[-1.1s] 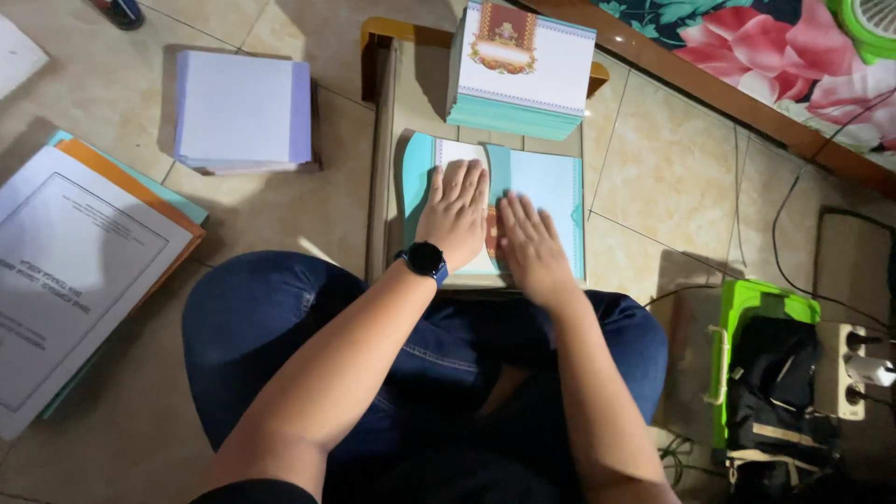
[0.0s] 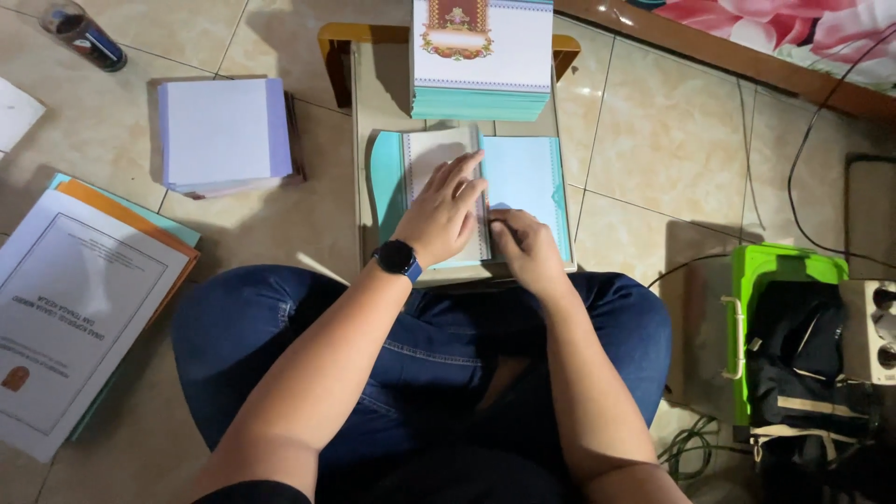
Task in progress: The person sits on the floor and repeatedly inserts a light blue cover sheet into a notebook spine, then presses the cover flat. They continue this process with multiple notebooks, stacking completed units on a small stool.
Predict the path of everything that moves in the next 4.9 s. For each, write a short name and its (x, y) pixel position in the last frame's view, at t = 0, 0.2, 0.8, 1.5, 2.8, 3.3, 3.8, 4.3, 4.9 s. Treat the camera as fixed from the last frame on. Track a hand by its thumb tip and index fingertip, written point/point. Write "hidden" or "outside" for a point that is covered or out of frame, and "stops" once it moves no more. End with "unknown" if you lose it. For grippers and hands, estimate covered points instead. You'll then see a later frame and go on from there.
turquoise and white card with ornate red emblem: (476, 199) (469, 197) (465, 197) (469, 208) (484, 201) (498, 33) (489, 41) (479, 50) (482, 48)
left hand: (466, 206)/(480, 186) (463, 201)/(463, 164) (451, 193)/(451, 154) (493, 267)/(487, 234) (438, 178)/(393, 114) (436, 41)/outside (487, 102)/(449, 29) (492, 66)/(450, 35) (479, 59)/(468, 6)
right hand: (495, 226)/(486, 217) (488, 226)/(484, 208) (472, 177)/(467, 138) (583, 191)/(553, 176) (548, 193)/(549, 186) (558, 16)/(568, 5) (531, 52)/(548, 8) (510, 60)/(506, 15) (494, 69)/(506, 17)

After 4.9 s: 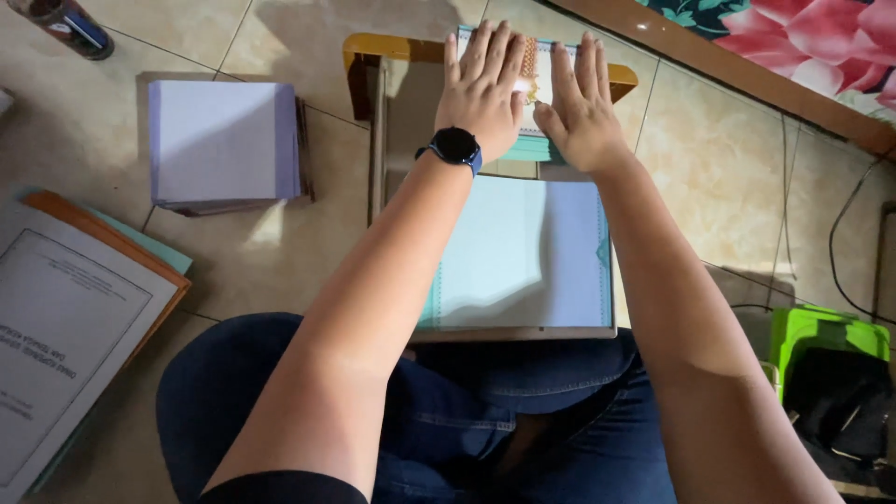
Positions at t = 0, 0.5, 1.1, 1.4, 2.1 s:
turquoise and white card with ornate red emblem: (529, 81) (532, 86) (537, 92) (553, 98) (553, 98)
left hand: (523, 91)/(517, 33) (521, 94)/(520, 35) (518, 126)/(536, 66) (514, 296)/(526, 260) (534, 302)/(527, 248)
right hand: (539, 104)/(559, 48) (542, 103)/(562, 49) (627, 244)/(629, 224) (608, 267)/(615, 253) (586, 281)/(611, 258)

